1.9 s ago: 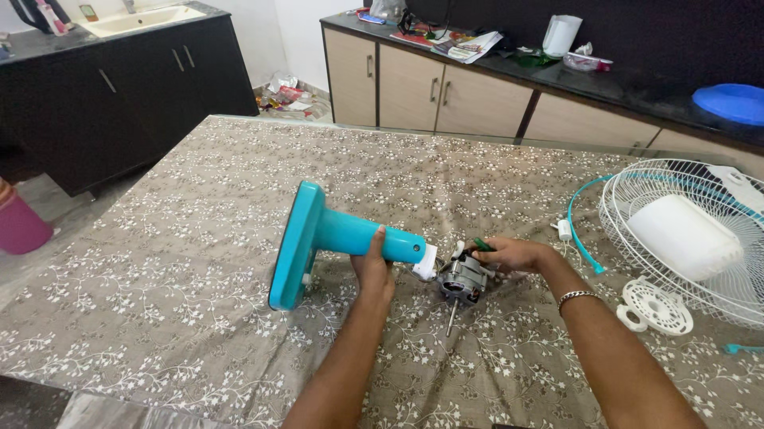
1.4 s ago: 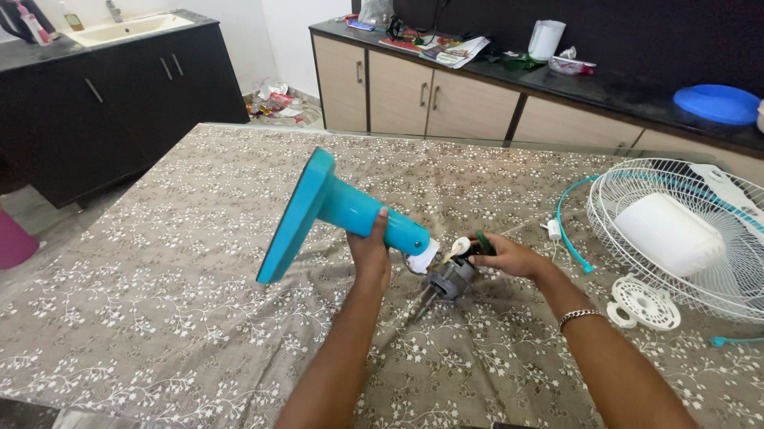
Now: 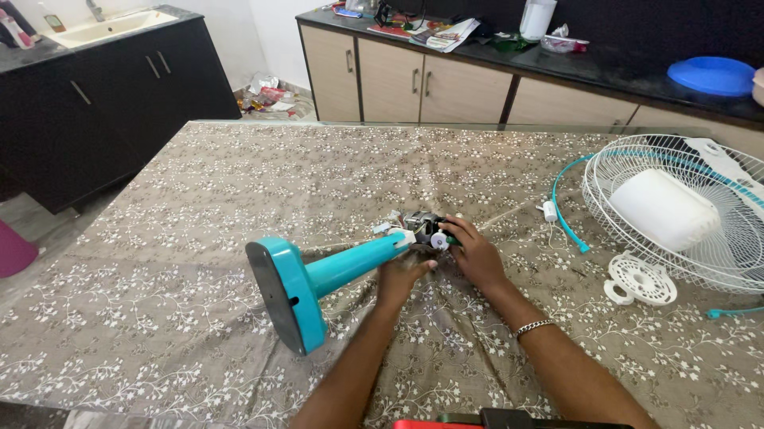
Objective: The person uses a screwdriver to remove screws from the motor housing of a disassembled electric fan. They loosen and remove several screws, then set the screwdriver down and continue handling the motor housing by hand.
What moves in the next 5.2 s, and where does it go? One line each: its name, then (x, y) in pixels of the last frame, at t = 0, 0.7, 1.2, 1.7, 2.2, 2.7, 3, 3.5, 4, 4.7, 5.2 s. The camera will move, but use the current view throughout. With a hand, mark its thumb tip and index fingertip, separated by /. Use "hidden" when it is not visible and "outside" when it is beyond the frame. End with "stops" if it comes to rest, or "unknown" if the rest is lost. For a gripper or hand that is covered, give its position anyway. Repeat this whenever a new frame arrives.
teal fan stand with motor: (349, 265) (357, 267) (362, 275) (356, 273) (351, 272) stops
green-handled screwdriver: (451, 240) (478, 253) (458, 263) (469, 260) (448, 272) (449, 273) (448, 273) (449, 274) (445, 275) (427, 272) (425, 267)
left hand: (433, 264)/(416, 242) (421, 240)/(406, 231) (419, 241)/(405, 234) (413, 238)/(400, 229) (411, 236)/(397, 230) (410, 235)/(398, 228) (410, 234)/(398, 229) (409, 235)/(398, 229) (410, 235)/(398, 229) (410, 236)/(401, 231) (412, 239)/(403, 235)
right hand: (450, 247)/(442, 224) (472, 254)/(469, 253) (446, 266)/(452, 247) (469, 260)/(465, 257) (456, 278)/(442, 263) (459, 273)/(445, 262) (449, 274)/(441, 262) (450, 273)/(441, 262) (452, 278)/(440, 265) (437, 269)/(418, 263) (412, 281)/(407, 275)

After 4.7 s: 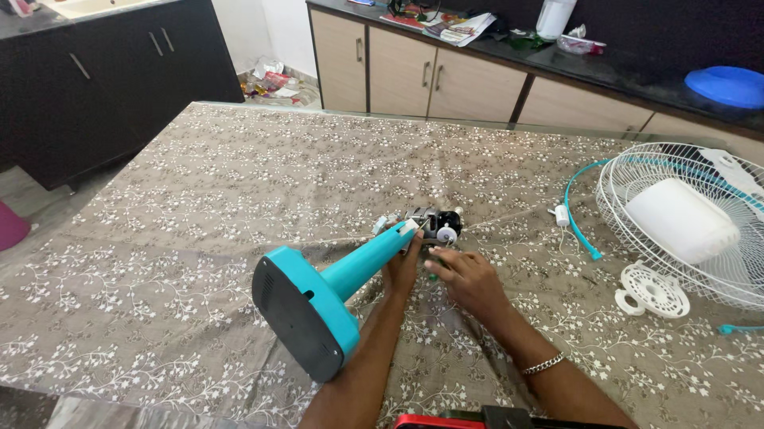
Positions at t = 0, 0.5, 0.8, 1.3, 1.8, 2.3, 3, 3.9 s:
green-handled screwdriver: (437, 271) (436, 266) (441, 256) (442, 257) (443, 256) (445, 253) (442, 253) (444, 259)
right hand: (446, 268)/(428, 261) (422, 279)/(417, 273) (431, 282)/(421, 275) (431, 284)/(426, 281) (429, 281)/(423, 277) (435, 280)/(430, 274) (431, 282)/(423, 276) (439, 282)/(425, 275)

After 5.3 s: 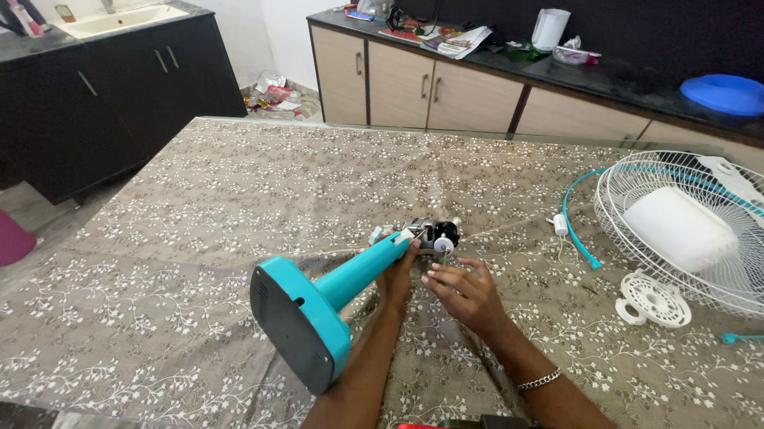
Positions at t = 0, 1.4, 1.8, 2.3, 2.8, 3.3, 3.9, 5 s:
green-handled screwdriver: (442, 265) (442, 276) (443, 267) (445, 269) (443, 271) (445, 268) (499, 257) (468, 254)
left hand: (415, 243)/(399, 234) (417, 251)/(407, 247) (437, 287)/(435, 293) (439, 262)/(444, 242) (439, 265)/(442, 245) (441, 266)/(442, 247) (447, 258)/(440, 249) (451, 267)/(448, 260)
right hand: (433, 290)/(427, 282) (434, 289)/(426, 286) (436, 291)/(429, 283) (436, 289)/(430, 282) (438, 290)/(428, 285) (439, 294)/(431, 287) (491, 260)/(488, 250) (456, 258)/(458, 234)

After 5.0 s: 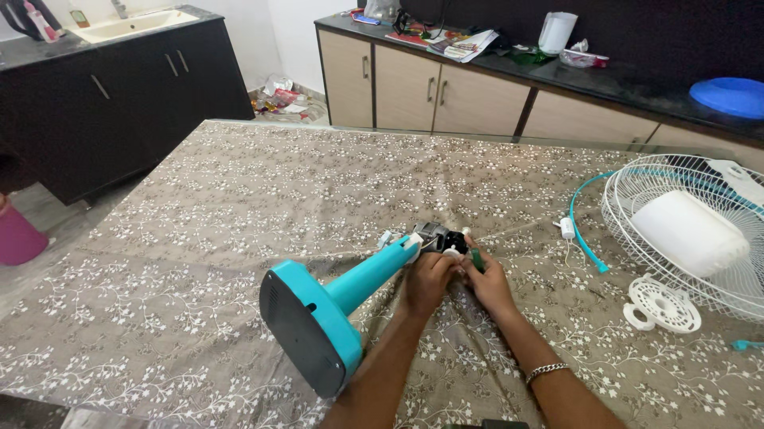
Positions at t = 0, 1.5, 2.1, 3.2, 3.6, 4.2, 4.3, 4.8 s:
right hand: (462, 260)/(465, 236) (463, 268)/(460, 266) (464, 268)/(461, 265) (467, 263)/(465, 262) (462, 268)/(458, 263) stops

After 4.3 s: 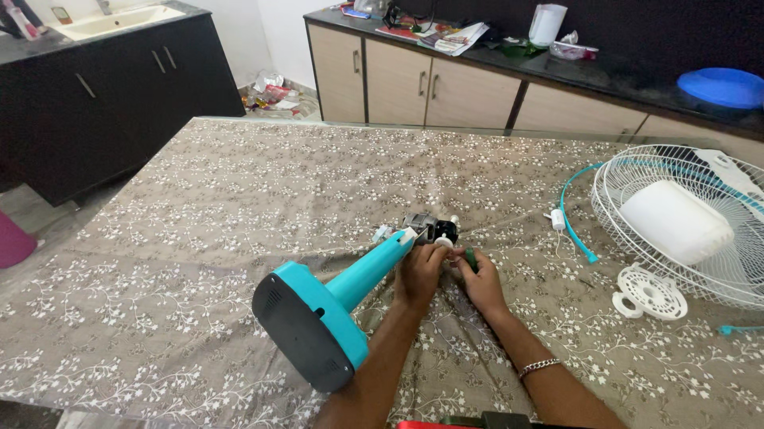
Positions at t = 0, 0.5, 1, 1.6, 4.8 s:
teal fan stand with motor: (357, 278) (353, 276) (339, 262) stops
green-handled screwdriver: (469, 257) (467, 259) (462, 259) (476, 253) (561, 265)
left hand: (438, 261)/(445, 249) (441, 256)/(443, 248) (444, 255)/(440, 246) (455, 264)/(454, 256) outside
right hand: (458, 258)/(454, 253) (454, 260)/(449, 254) (452, 264)/(450, 262) (465, 252)/(451, 252) (551, 266)/(559, 256)

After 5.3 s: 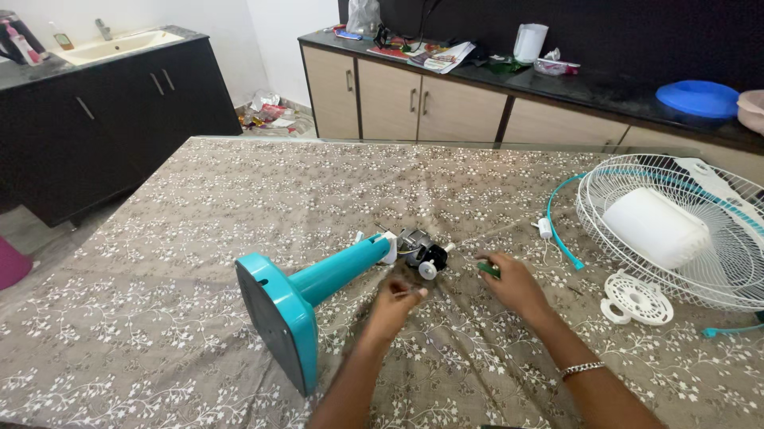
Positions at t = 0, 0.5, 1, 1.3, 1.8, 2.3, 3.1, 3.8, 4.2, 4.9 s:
teal fan stand with motor: (332, 273) (330, 260) (338, 231) (337, 227) stops
green-handled screwdriver: (487, 268) (450, 252) (459, 263) (457, 265) (464, 265) (489, 259) (455, 262) (451, 258) stops
left hand: (423, 291)/(407, 282) (341, 254)/(341, 251) (325, 226)/(345, 216) (355, 236)/(362, 241) (427, 280)/(424, 239) (429, 281)/(425, 238) (430, 277)/(427, 237) stops
right hand: (479, 271)/(477, 259) (446, 259)/(440, 246) (462, 270)/(453, 257) (456, 268)/(450, 253) (456, 268)/(453, 255) (495, 250)/(483, 258) (439, 262)/(446, 255) (438, 262)/(453, 247) (441, 263)/(447, 250) (441, 271)/(446, 263)

